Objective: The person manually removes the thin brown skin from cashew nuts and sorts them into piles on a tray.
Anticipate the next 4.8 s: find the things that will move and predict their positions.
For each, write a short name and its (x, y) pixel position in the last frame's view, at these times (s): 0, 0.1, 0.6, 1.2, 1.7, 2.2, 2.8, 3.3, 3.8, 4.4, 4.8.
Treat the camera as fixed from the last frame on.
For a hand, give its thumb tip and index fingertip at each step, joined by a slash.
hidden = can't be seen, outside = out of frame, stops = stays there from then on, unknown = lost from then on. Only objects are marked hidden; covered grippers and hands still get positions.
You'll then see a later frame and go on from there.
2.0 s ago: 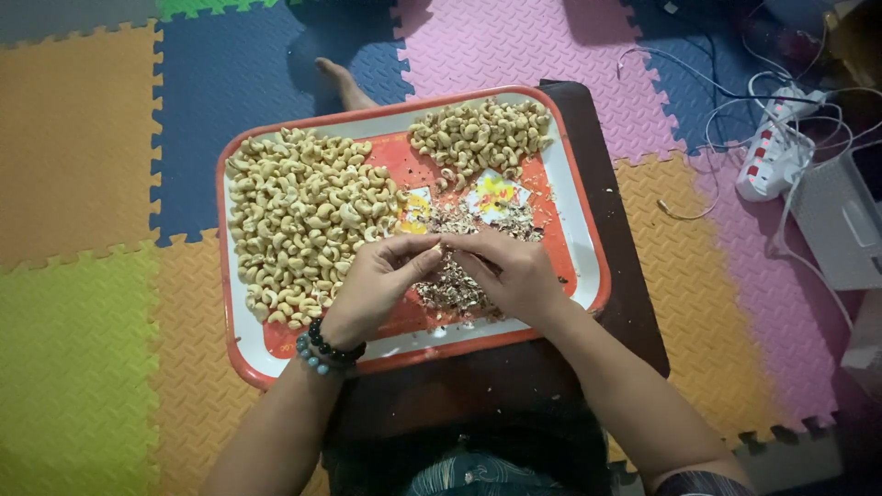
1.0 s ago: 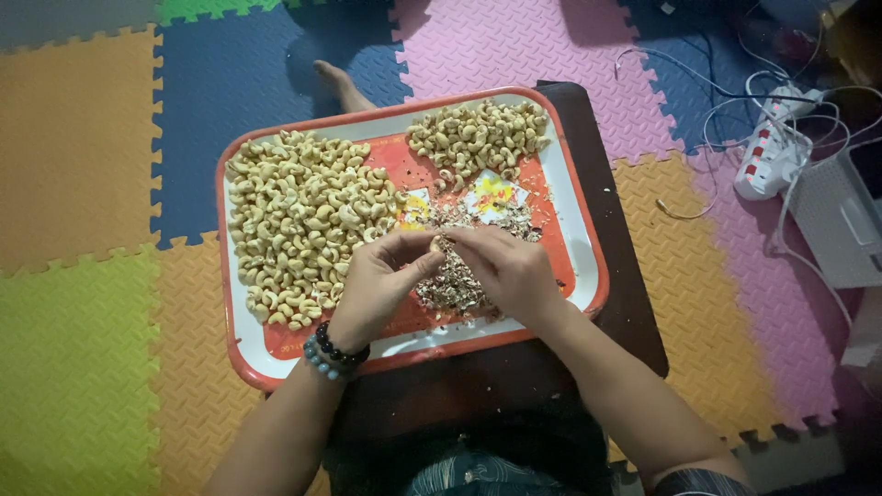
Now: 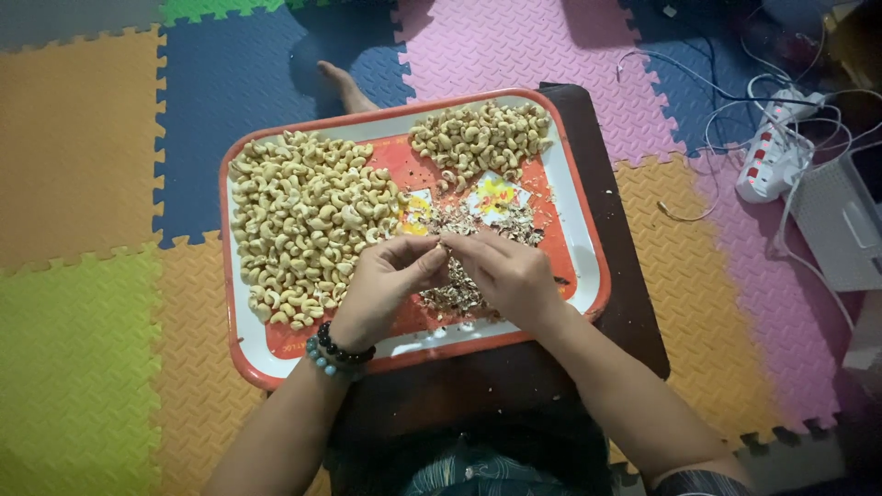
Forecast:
small black-handled knife: (502, 262) (508, 260) (501, 261) (490, 259) (499, 253) (517, 233) (529, 223) (498, 241) (505, 236) stops
cashew nut: hidden hidden hidden hidden hidden hidden (447, 181) (457, 239) (460, 252) (454, 250) (461, 247)
left hand: (441, 252)/(444, 244) (439, 250)/(444, 245) (429, 243)/(439, 241) (424, 239)/(441, 237) (417, 230)/(441, 248) (360, 205)/(353, 191) (443, 189)/(448, 173) (453, 248)/(451, 236) (452, 256)/(453, 249) (449, 253)/(448, 256) (461, 263)/(461, 243)
right hand: (460, 249)/(443, 236) (462, 245)/(439, 233) (462, 245)/(447, 233) (459, 249)/(447, 234) (468, 239)/(453, 223) (492, 217)/(478, 203) (506, 209)/(508, 176) (457, 249)/(468, 198) (462, 256)/(478, 185) (459, 259)/(477, 192) (464, 252)/(476, 199)

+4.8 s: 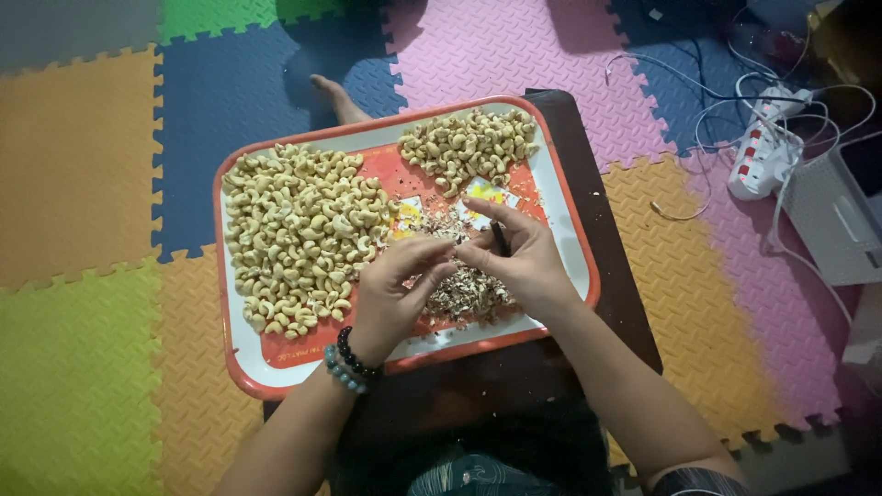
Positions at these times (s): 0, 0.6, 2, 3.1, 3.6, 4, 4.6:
small black-handled knife: (499, 240) (492, 252) (492, 248) (505, 237) (486, 245) (496, 247) (479, 254)
left hand: (453, 265)/(453, 246) (438, 252)/(441, 250) (430, 244)/(437, 249) (435, 252)/(431, 246) (424, 251)/(420, 235) (439, 261)/(440, 248) (444, 255)/(449, 248)
right hand: (457, 254)/(468, 202) (449, 266)/(457, 206) (446, 265)/(457, 203) (469, 237)/(474, 186) (466, 254)/(453, 209) (454, 255)/(459, 202) (454, 253)/(450, 212)

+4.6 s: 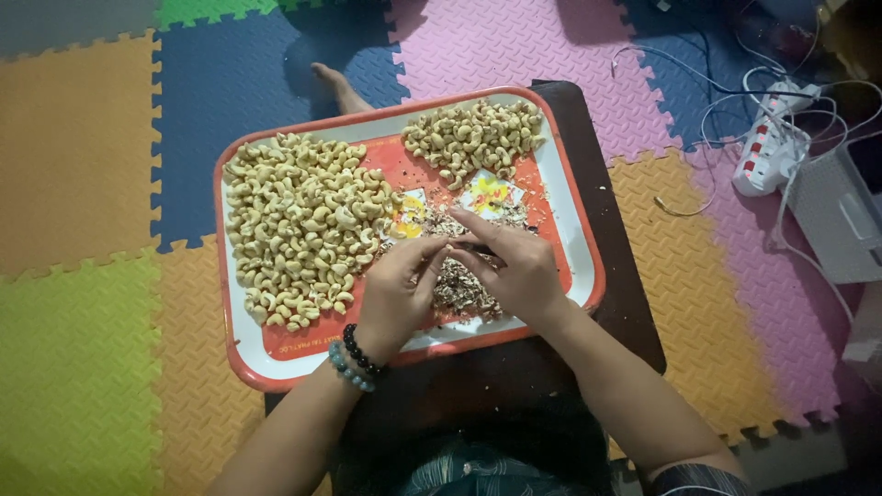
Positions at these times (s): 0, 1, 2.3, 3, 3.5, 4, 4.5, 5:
right hand: (456, 249)/(453, 208) (466, 247)/(469, 193) (453, 256)/(457, 197) (451, 266)/(454, 209) (453, 258)/(465, 190) (449, 259)/(471, 181) stops

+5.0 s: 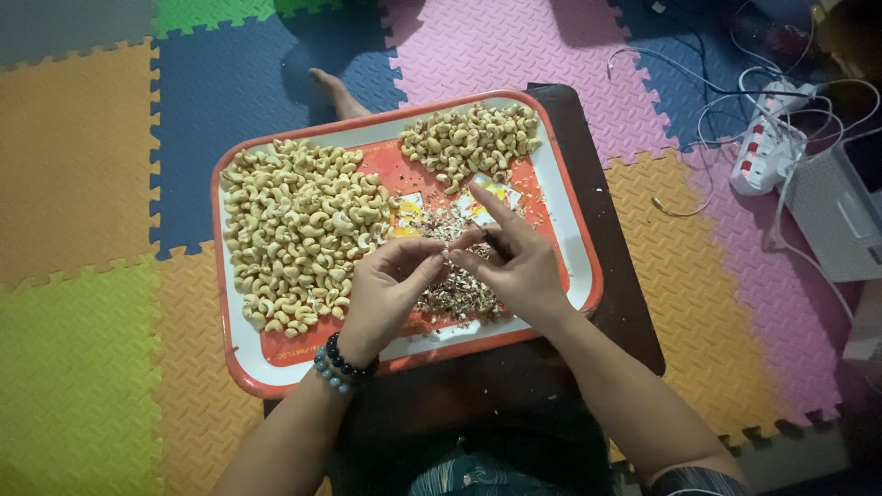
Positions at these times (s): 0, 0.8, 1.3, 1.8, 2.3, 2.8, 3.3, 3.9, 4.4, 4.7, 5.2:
small black-handled knife: (496, 245) (529, 212) (529, 224) (486, 240) (487, 250) (483, 252) (486, 259) (489, 262) (491, 265) (488, 255) (494, 254)
cashew nut: hidden hidden (445, 216) (444, 233) (443, 237) (438, 235) (440, 238) (443, 244) stops
left hand: (442, 258)/(443, 245) (419, 214)/(422, 212) (441, 228)/(442, 214) (435, 228)/(445, 234) (439, 243)/(439, 236) (438, 245)/(429, 232) (438, 249)/(434, 239) (437, 247)/(439, 242) (441, 253)/(446, 250) (443, 253)/(448, 248) (440, 250)/(445, 241)
right hand: (453, 259)/(474, 183) (514, 205)/(517, 162) (508, 208)/(495, 186) (480, 238)/(463, 213) (465, 255)/(451, 223) (464, 256)/(446, 231) (455, 255)/(443, 224) (455, 256)/(446, 236) (456, 254)/(450, 243) (460, 255)/(454, 245) (462, 255)/(457, 216)

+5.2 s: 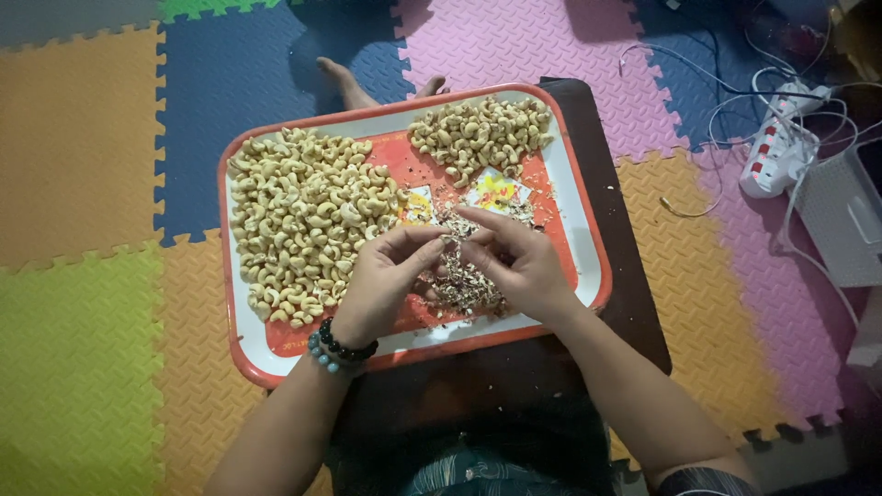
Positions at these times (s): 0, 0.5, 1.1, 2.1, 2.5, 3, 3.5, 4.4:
right hand: (464, 250)/(460, 210) (458, 249)/(448, 235) (463, 255)/(457, 245) (457, 244)/(451, 240) (457, 250)/(449, 233) (460, 245)/(452, 238) (461, 248)/(449, 230) (458, 247)/(450, 238)

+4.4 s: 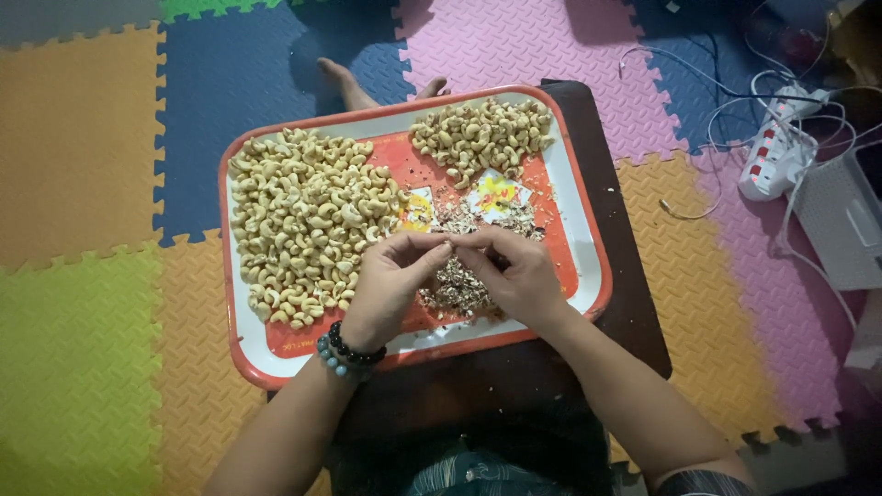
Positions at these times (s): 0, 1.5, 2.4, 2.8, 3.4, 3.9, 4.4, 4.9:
small black-handled knife: (495, 256) (493, 260) (502, 260) (529, 241) (519, 241) (489, 269) stops
cashew nut: hidden hidden hidden hidden (452, 210) (439, 251) (439, 258) (440, 262)
left hand: (450, 251)/(450, 243) (448, 247)/(446, 247) (451, 256)/(442, 253) (395, 174)/(406, 159) (450, 218)/(448, 203) (443, 264)/(437, 242) (445, 267)/(437, 249) (448, 272)/(441, 256)
right hand: (460, 248)/(452, 239) (458, 247)/(450, 235) (467, 246)/(453, 235) (502, 231)/(495, 198) (492, 233)/(481, 207) (460, 266)/(446, 242) (454, 268)/(442, 245) (456, 265)/(444, 252)

